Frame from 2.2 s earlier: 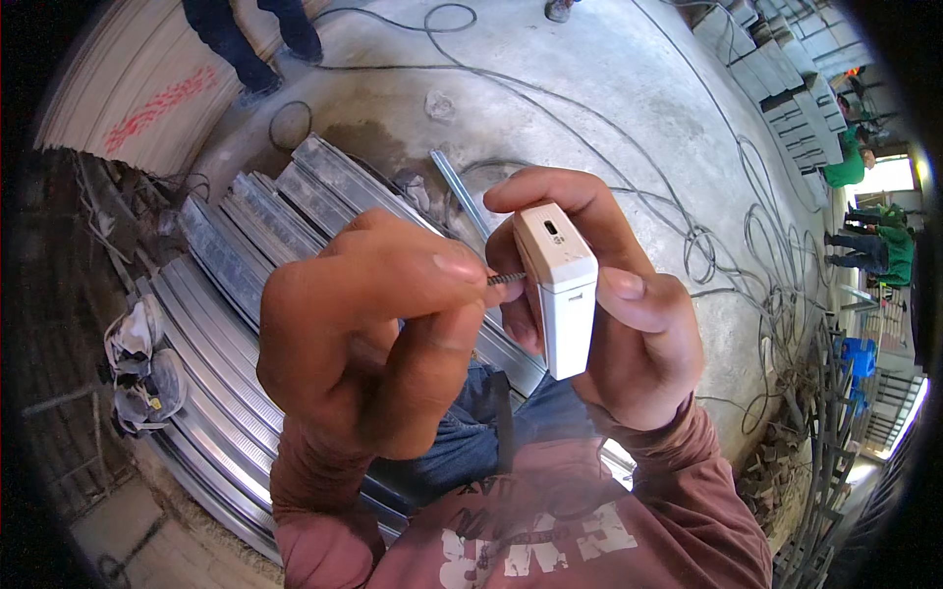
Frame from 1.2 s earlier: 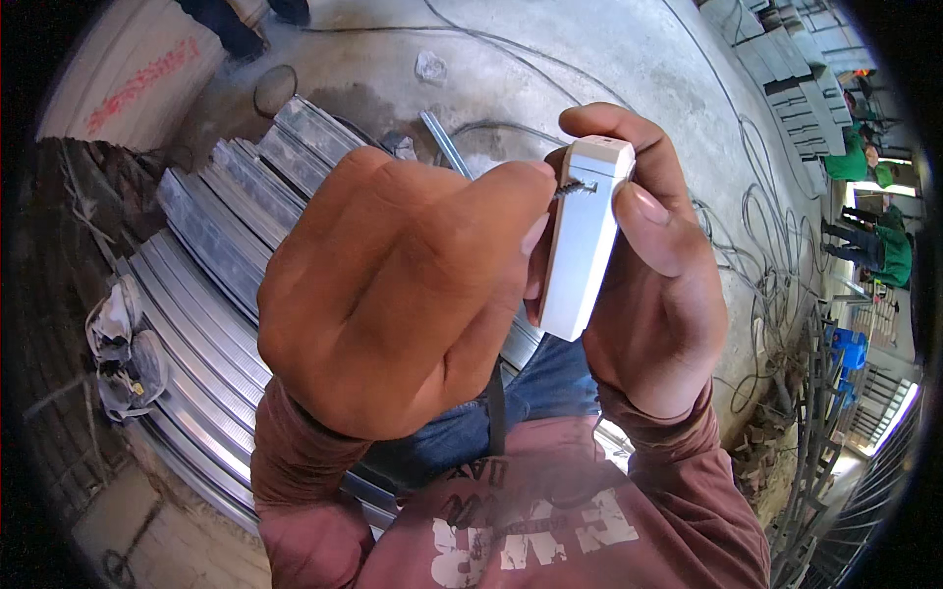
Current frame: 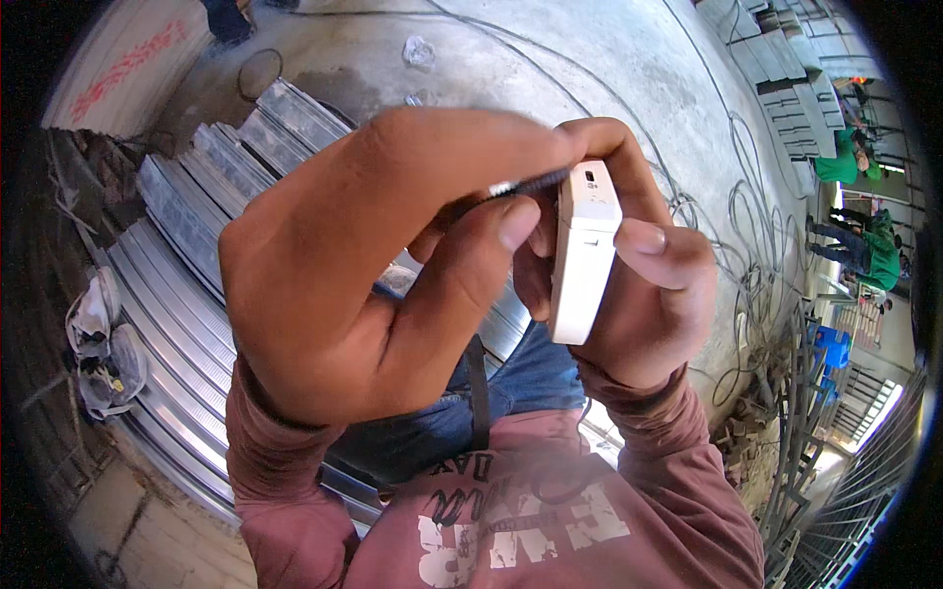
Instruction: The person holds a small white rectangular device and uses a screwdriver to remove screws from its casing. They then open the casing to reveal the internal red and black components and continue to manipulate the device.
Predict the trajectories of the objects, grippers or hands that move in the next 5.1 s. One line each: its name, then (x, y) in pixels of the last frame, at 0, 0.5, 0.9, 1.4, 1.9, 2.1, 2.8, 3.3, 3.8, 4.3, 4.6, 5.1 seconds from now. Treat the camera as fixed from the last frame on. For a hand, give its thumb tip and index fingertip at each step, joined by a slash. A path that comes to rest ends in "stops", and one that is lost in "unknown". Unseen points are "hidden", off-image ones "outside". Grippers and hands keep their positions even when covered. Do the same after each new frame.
white rectangular vape device: (585, 250) (601, 251) (591, 235) (584, 231) (580, 234) (577, 233) (569, 231) (568, 227) (566, 215) (565, 212) (604, 219) (599, 214)
small black screw: (536, 183) (575, 226) (583, 217) (568, 212) (561, 208) (558, 209) (561, 198) (563, 187) (560, 176) (556, 164) (588, 194) (588, 202)
left hand: (490, 220)/(519, 169) (507, 227)/(547, 199) (508, 227)/(547, 200) (508, 229)/(526, 201) (524, 212)/(525, 195) (529, 214)/(525, 193) (531, 199)/(528, 191) (536, 189)/(532, 181) (534, 180)/(535, 169) (527, 181)/(532, 168) (544, 212)/(549, 187) (532, 225)/(538, 202)
right hand: (651, 222)/(545, 156) (672, 230)/(554, 172) (642, 208)/(559, 139) (627, 162)/(555, 153) (619, 160)/(558, 147) (616, 161)/(549, 156) (619, 151)/(554, 152) (633, 142)/(553, 149) (621, 118)/(556, 120) (618, 125)/(547, 129) (662, 136)/(570, 124) (637, 164)/(575, 139)

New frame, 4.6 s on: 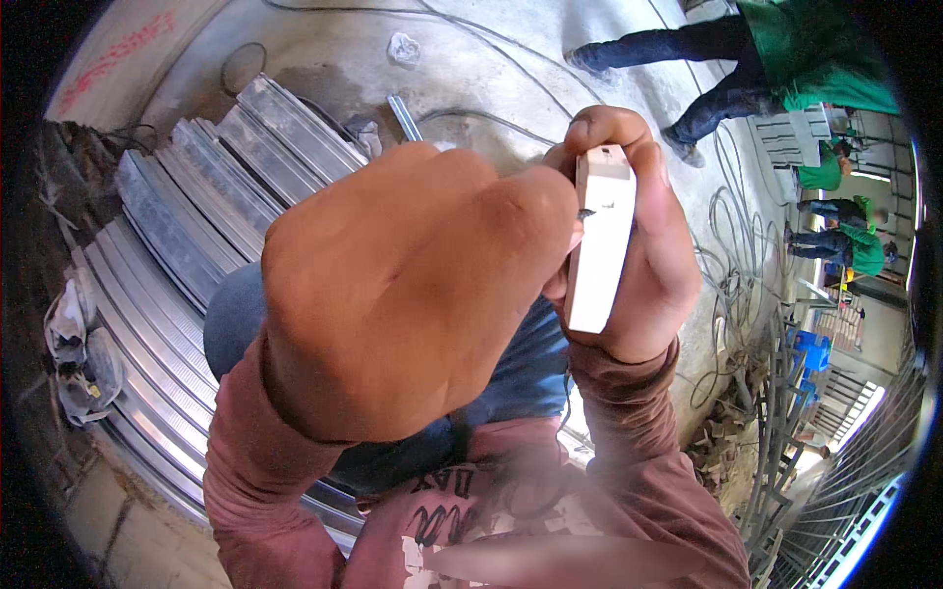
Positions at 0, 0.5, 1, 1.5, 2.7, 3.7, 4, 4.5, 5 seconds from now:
white rectangular vape device: (598, 239) (594, 234) (585, 229) (570, 228) (576, 232) (570, 188) (552, 224) (568, 241) (566, 243)
small black screw: (585, 214) (583, 221) (573, 198) (561, 171) (560, 191) hidden hidden (552, 197) (551, 183)
left hand: (535, 231)/(542, 205) (520, 244)/(528, 220) (512, 223)/(526, 197) (518, 202)/(528, 173) (508, 217)/(518, 195) (487, 229)/(510, 197) (501, 218)/(513, 194) (506, 229)/(509, 209) (503, 234)/(504, 223)
right hand: (665, 151)/(565, 133) (640, 182)/(570, 148) (634, 152)/(562, 132) (647, 128)/(553, 113) (614, 126)/(528, 142) (612, 150)/(573, 130) (603, 144)/(558, 131) (636, 145)/(542, 143) (580, 155)/(538, 154)

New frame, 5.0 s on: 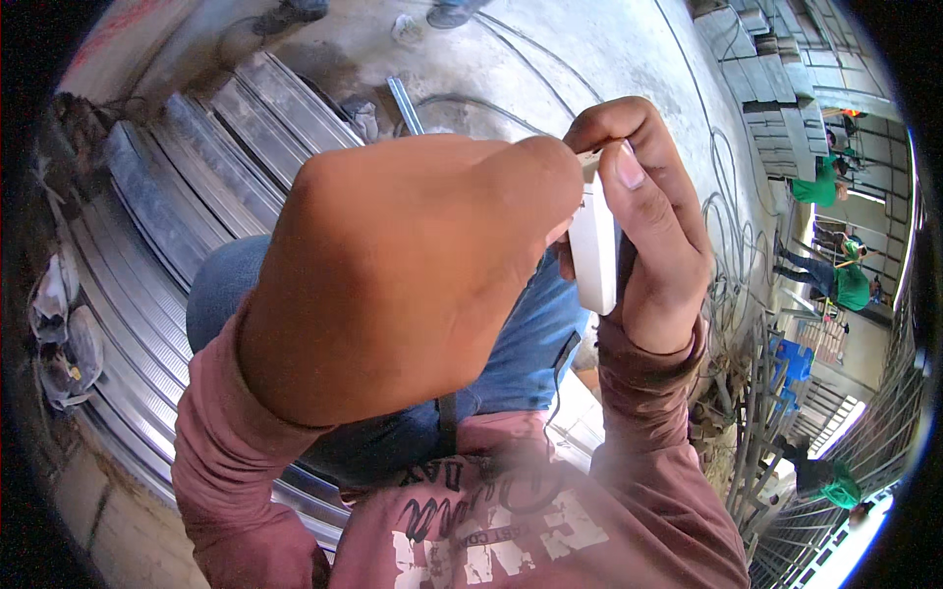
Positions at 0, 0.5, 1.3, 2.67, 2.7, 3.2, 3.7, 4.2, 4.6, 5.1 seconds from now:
white rectangular vape device: (597, 236) (604, 216) (580, 214) (581, 173) (577, 173) (572, 197) (566, 209) (488, 169) (540, 265) (595, 298)
small black screw: (599, 171) (598, 156) hidden hidden hidden hidden hidden hidden hidden (556, 303)
left hand: (536, 220)/(539, 208) (531, 190)/(552, 166) (526, 190)/(535, 176) (553, 160)/(546, 139) (553, 161)/(545, 140) (556, 175)/(552, 152) (579, 193)/(571, 173) (443, 126)/(450, 108) (460, 200)/(455, 162) (557, 313)/(549, 263)
right hand: (623, 145)/(571, 141) (662, 117)/(600, 115) (595, 140)/(565, 139) (584, 107)/(587, 101) (583, 106)/(586, 99) (591, 127)/(554, 128) (582, 139)/(536, 155) (540, 158)/(471, 97) (574, 233)/(506, 166) (667, 316)/(525, 158)

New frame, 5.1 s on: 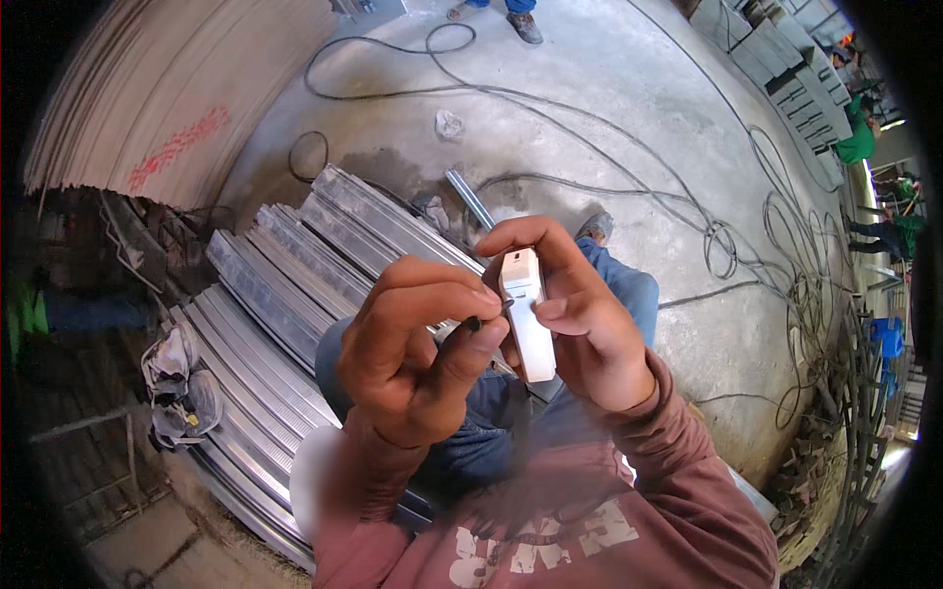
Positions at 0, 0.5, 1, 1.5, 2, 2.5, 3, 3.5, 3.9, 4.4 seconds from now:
white rectangular vape device: (528, 314) (527, 300) (531, 335) (523, 368) (516, 376) (514, 350) (507, 352) (500, 393) (478, 433) (485, 428)
small black screw: (486, 317) (512, 331) (530, 368) (524, 409) (519, 416) (520, 384) (514, 393) hidden hidden hidden
left hand: (496, 323)/(471, 298) (520, 324)/(507, 303) (533, 384)/(539, 387) (541, 435)/(528, 436) (533, 418)/(530, 427) (521, 395)/(525, 399) (516, 396)/(519, 407) (510, 440)/(485, 449) (502, 523)/(458, 492) (510, 467)/(471, 467)
right hand: (552, 312)/(485, 246) (515, 333)/(497, 260) (485, 453)/(501, 309) (477, 478)/(495, 333) (468, 412)/(483, 340) (466, 458)/(472, 313) (442, 471)/(467, 306) (442, 506)/(465, 354) (427, 520)/(450, 388) (422, 524)/(447, 371)

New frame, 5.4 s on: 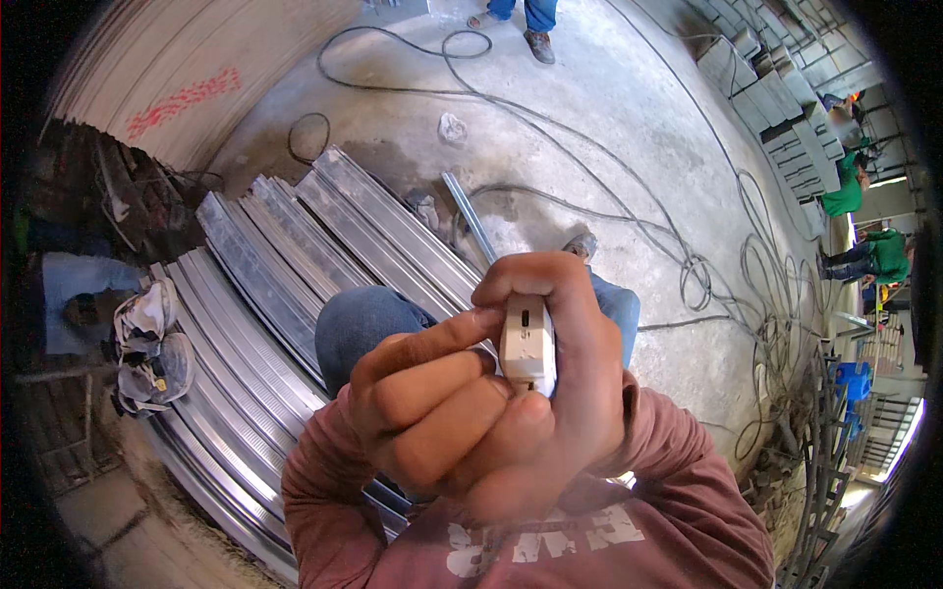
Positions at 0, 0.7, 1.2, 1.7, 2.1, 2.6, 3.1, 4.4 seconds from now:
white rectangular vape device: (528, 345) (536, 372) (534, 356) (520, 337) (521, 330) (538, 317) (547, 304) (570, 279)
small black screw: hidden hidden hidden hidden (481, 386) (455, 324) hidden (536, 259)
left hand: (541, 374)/(540, 397) (545, 403)/(526, 423) (543, 375)/(534, 402) (537, 373)/(533, 380) (521, 344)/(510, 324) (494, 336)/(458, 295) (526, 347)/(499, 307) (520, 265)/(523, 252)
right hand: (478, 402)/(503, 298) (482, 391)/(499, 326) (492, 388)/(504, 317) (459, 478)/(489, 291) (530, 350)/(477, 241) (578, 275)/(480, 241) (614, 278)/(500, 234) (570, 277)/(569, 225)

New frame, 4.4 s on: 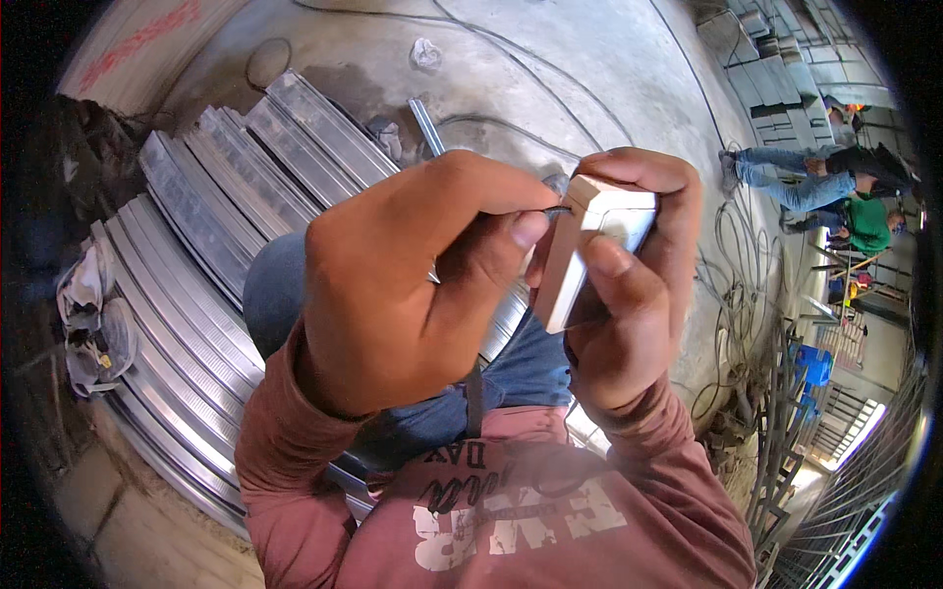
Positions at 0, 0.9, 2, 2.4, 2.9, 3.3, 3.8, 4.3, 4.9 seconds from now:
white rectangular vape device: (592, 243) (573, 275) (598, 244) (603, 239) (620, 223) (607, 213) stops
small black screw: (553, 211) hidden (544, 160) (535, 144) (559, 193) (565, 193) hidden hidden hidden
left hand: (528, 218)/(531, 198) (492, 215)/(517, 177) (532, 258)/(541, 174) (505, 224)/(522, 160) (506, 211)/(510, 155) (512, 205)/(539, 174) (508, 204)/(538, 187) (507, 201)/(533, 181) (510, 216)/(544, 189)
right hand: (599, 244)/(593, 167) (655, 232)/(510, 163) (629, 248)/(551, 207) (611, 259)/(562, 196) (606, 236)/(599, 169) (572, 224)/(592, 158) (558, 224)/(589, 171) (564, 223)/(584, 170) (573, 230)/(591, 175)

